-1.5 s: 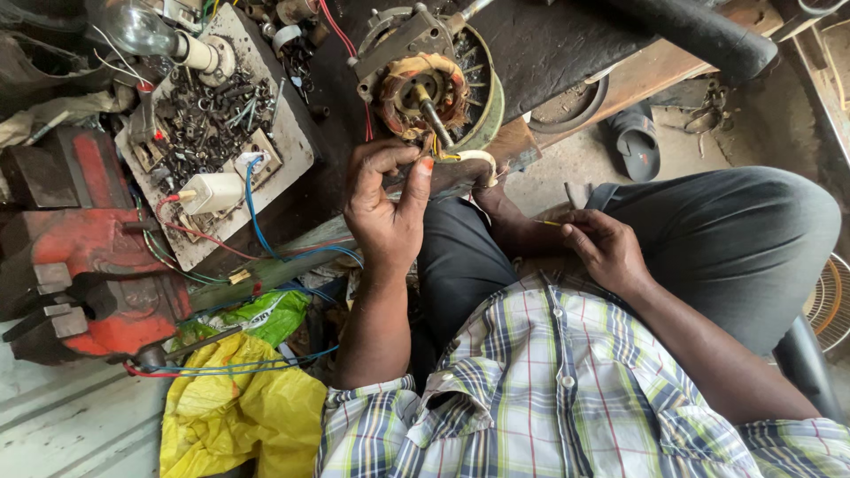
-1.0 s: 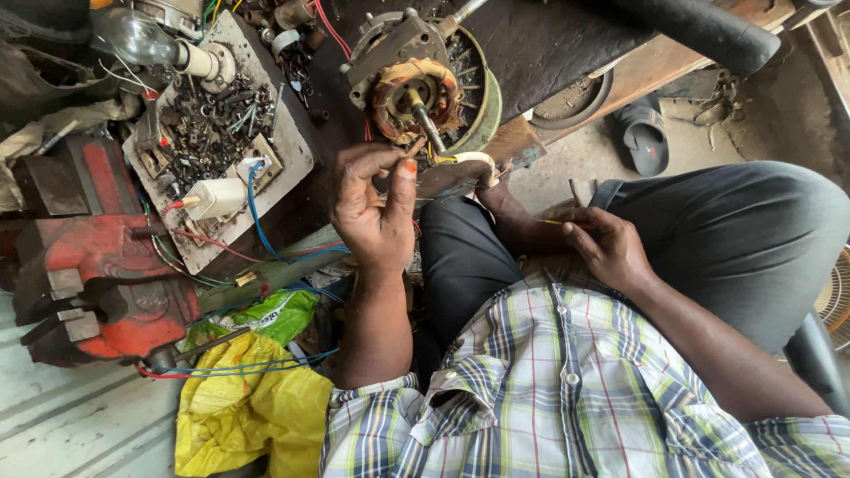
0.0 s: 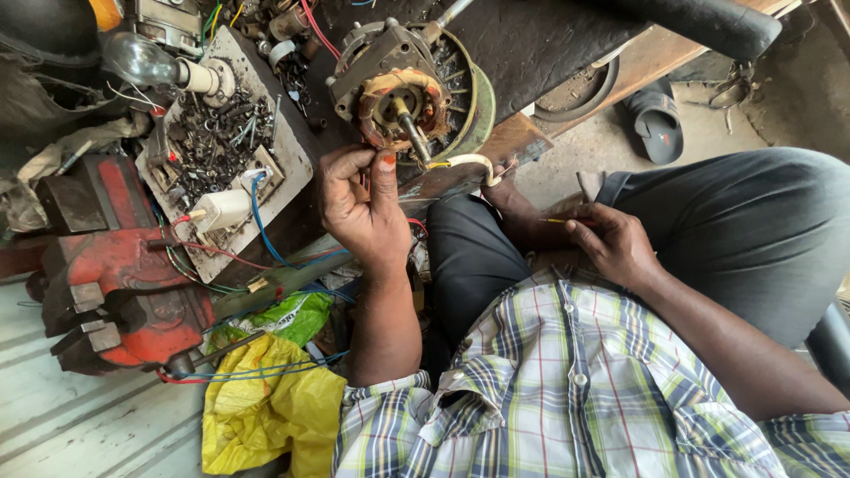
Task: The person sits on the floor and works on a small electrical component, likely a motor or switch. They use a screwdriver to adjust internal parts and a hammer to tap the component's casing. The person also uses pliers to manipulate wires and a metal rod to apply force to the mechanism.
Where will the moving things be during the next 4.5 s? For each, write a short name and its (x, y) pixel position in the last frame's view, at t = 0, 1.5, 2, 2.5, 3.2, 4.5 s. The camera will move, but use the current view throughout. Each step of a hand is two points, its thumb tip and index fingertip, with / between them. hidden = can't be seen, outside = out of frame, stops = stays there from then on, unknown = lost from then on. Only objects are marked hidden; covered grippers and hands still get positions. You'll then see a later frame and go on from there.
small electric fan motor with copper windings: (392, 93) (392, 93) (392, 93) (392, 93) (426, 71) (403, 138)
small red and yellow screwdriver: (566, 222) (570, 220) (584, 213) hidden hidden (582, 209)
left hand: (386, 158)/(372, 156) (388, 151)/(381, 162) (378, 150)/(374, 159) (374, 149)/(350, 134) (449, 134)/(384, 6) (430, 187)/(393, 72)
right hand: (572, 228)/(573, 216) (575, 224)/(577, 214) (588, 219)/(587, 210) (585, 213)/(584, 203) (588, 213)/(587, 203) (577, 215)/(578, 205)

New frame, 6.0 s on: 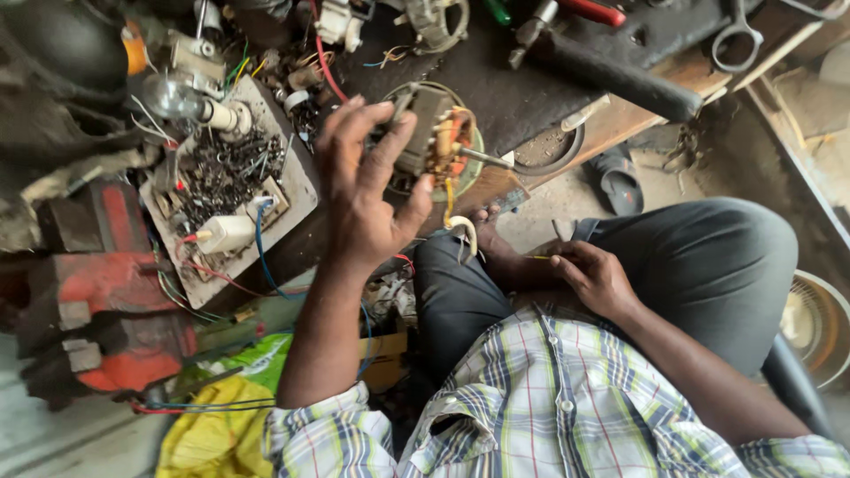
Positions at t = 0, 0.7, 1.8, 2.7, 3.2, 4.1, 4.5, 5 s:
small electric fan motor with copper windings: (428, 138) (391, 146) (414, 141) (453, 150) (458, 148) (328, 177) (364, 178) (375, 225)
small red and yellow screwdriver: (550, 259) (588, 239) (574, 253) (608, 239) (580, 233) (565, 246) (575, 242) (544, 170)
left hand: (423, 178)/(405, 120) (446, 210)/(372, 144) (481, 167)/(373, 124) (476, 207)/(425, 131) (450, 208)/(434, 126) (373, 237)/(286, 131) (307, 207)/(358, 133) (327, 231)/(382, 172)
right hand: (557, 262)/(558, 253) (581, 239)/(582, 238) (568, 256)/(570, 251) (598, 240)/(595, 238) (567, 236)/(572, 231) (557, 249)/(562, 241) (560, 248)/(561, 242) (581, 252)/(564, 232)

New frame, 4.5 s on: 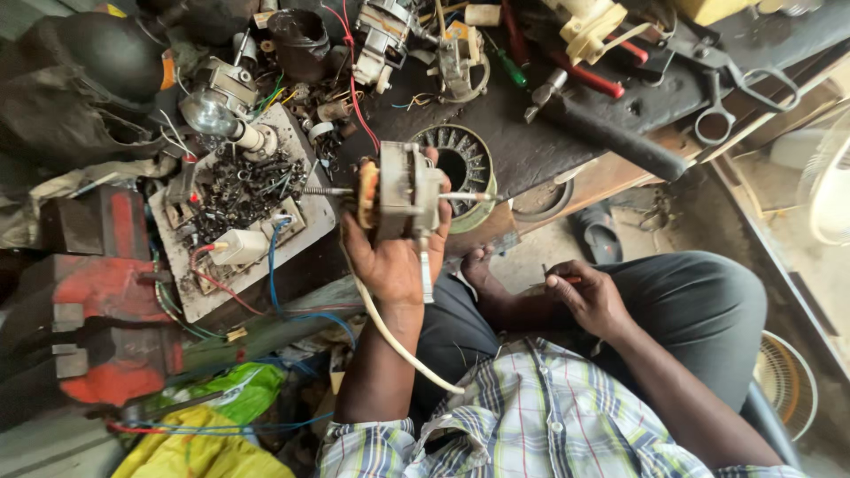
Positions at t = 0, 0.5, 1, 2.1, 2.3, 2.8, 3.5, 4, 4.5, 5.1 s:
small electric fan motor with copper windings: (398, 194) (410, 233) (395, 268) (455, 253) (458, 255) (482, 286) (500, 286) (496, 276) (449, 273) (443, 272)
small red and yellow screwdriver: (566, 279) (547, 205) (524, 114) (523, 107) stops
green ribbed wire spool: (452, 170) (452, 170) (452, 170) (452, 170) (452, 170) (452, 170) (452, 170) (452, 170) (452, 170) (414, 134)
left hand: (341, 217)/(391, 158) (354, 242)/(408, 193) (341, 272)/(402, 228) (399, 254)/(441, 215) (405, 255)/(451, 223) (450, 299)/(479, 234) (396, 363)/(353, 248) (512, 341)/(475, 245) (488, 310)/(424, 245) (467, 304)/(408, 251)
right hand: (552, 283)/(553, 278) (576, 281)/(562, 263) (512, 154)/(502, 130) (475, 314)/(492, 231) (472, 314)/(490, 223) (497, 345)/(510, 235) (505, 345)/(523, 247) (496, 328)/(514, 234) (462, 319)/(459, 228) (464, 145)/(469, 114)

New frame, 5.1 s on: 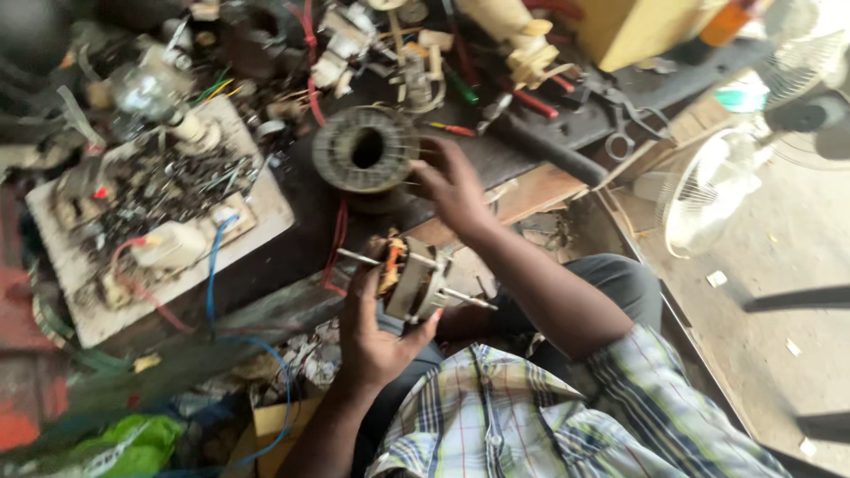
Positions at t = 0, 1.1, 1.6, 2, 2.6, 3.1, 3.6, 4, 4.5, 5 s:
small electric fan motor with copper windings: (413, 279) (430, 168) (408, 188) (405, 183) (405, 184) (403, 186) (402, 189) (403, 189) stops
green ribbed wire spool: (365, 153) (321, 158) stops
red-handled cutting pliers: hidden hidden hidden hidden (531, 270) (495, 290) (558, 280) (528, 278) (524, 228) (494, 216)
left hand: (434, 310)/(380, 258) (447, 201)/(408, 147) (428, 214)/(380, 168) (425, 209)/(385, 168) (422, 210)/(380, 165) (425, 212)/(379, 169) (425, 217)/(371, 173) stops

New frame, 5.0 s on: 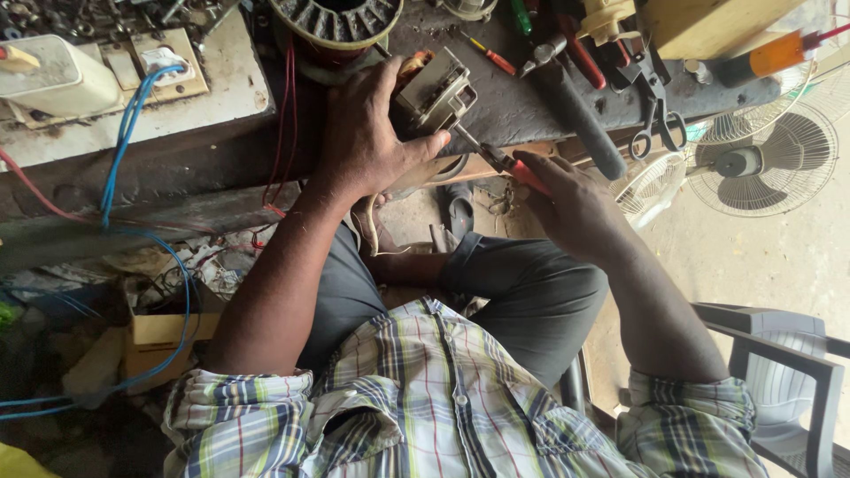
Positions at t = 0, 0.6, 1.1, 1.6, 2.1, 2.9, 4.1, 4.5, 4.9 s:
small electric fan motor with copper windings: (434, 93) (431, 97) (433, 94) (442, 80) (442, 73) (440, 73) (438, 75) (443, 69) (436, 65)
red-handled cutting pliers: (515, 169) (490, 205) (479, 226) (571, 152) (543, 134) (566, 107) (537, 114) (531, 129) (590, 123)
left hand: (446, 142)/(396, 54) (441, 146)/(400, 57) (444, 143)/(404, 57) (456, 125)/(401, 50) (457, 115)/(399, 39) stops
right hand: (528, 199)/(521, 155) (506, 208)/(478, 197) (495, 232)/(468, 216) (572, 176)/(580, 130) (547, 136)/(549, 96) (574, 110)/(573, 73) (551, 117)/(543, 86) (534, 125)/(533, 91) (575, 152)/(590, 110)

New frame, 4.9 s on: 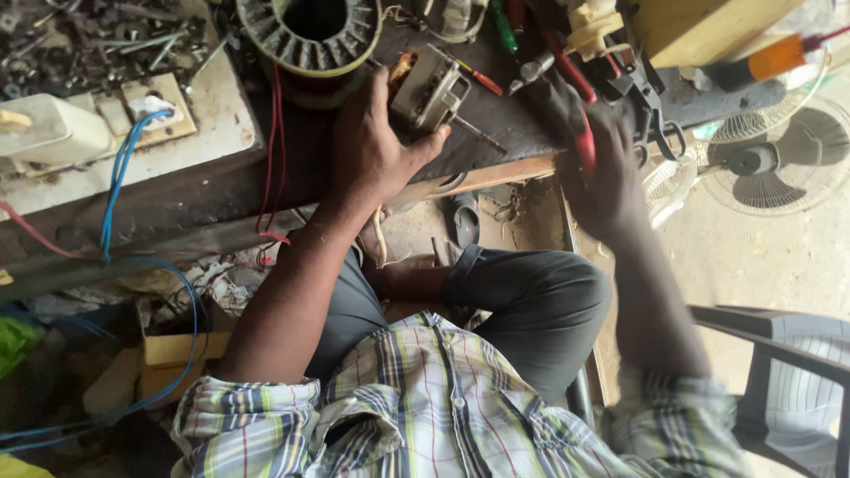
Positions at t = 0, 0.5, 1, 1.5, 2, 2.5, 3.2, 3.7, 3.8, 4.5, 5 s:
red-handled cutting pliers: (579, 135) (500, 268) (478, 218) (469, 203) (474, 198) (478, 196) (478, 193) (476, 195) (477, 193) (482, 205) (220, 60)
left hand: (444, 135)/(385, 69) (451, 137)/(399, 72) (453, 135)/(399, 67) (453, 135)/(396, 66) (454, 136)/(395, 66) (455, 138)/(397, 70) (454, 138)/(396, 70) (455, 138)/(401, 73) (455, 137)/(401, 71) (443, 129)/(380, 60) (450, 136)/(413, 75)
right hand: (567, 164)/(578, 123) (494, 279)/(485, 249) (482, 228)/(456, 212) (480, 212)/(447, 192) (493, 214)/(452, 173) (487, 200)/(454, 186) (480, 202)/(457, 188) (478, 203)/(453, 174) (480, 201)/(456, 178) (476, 225)/(474, 193) (263, 69)/(212, 11)

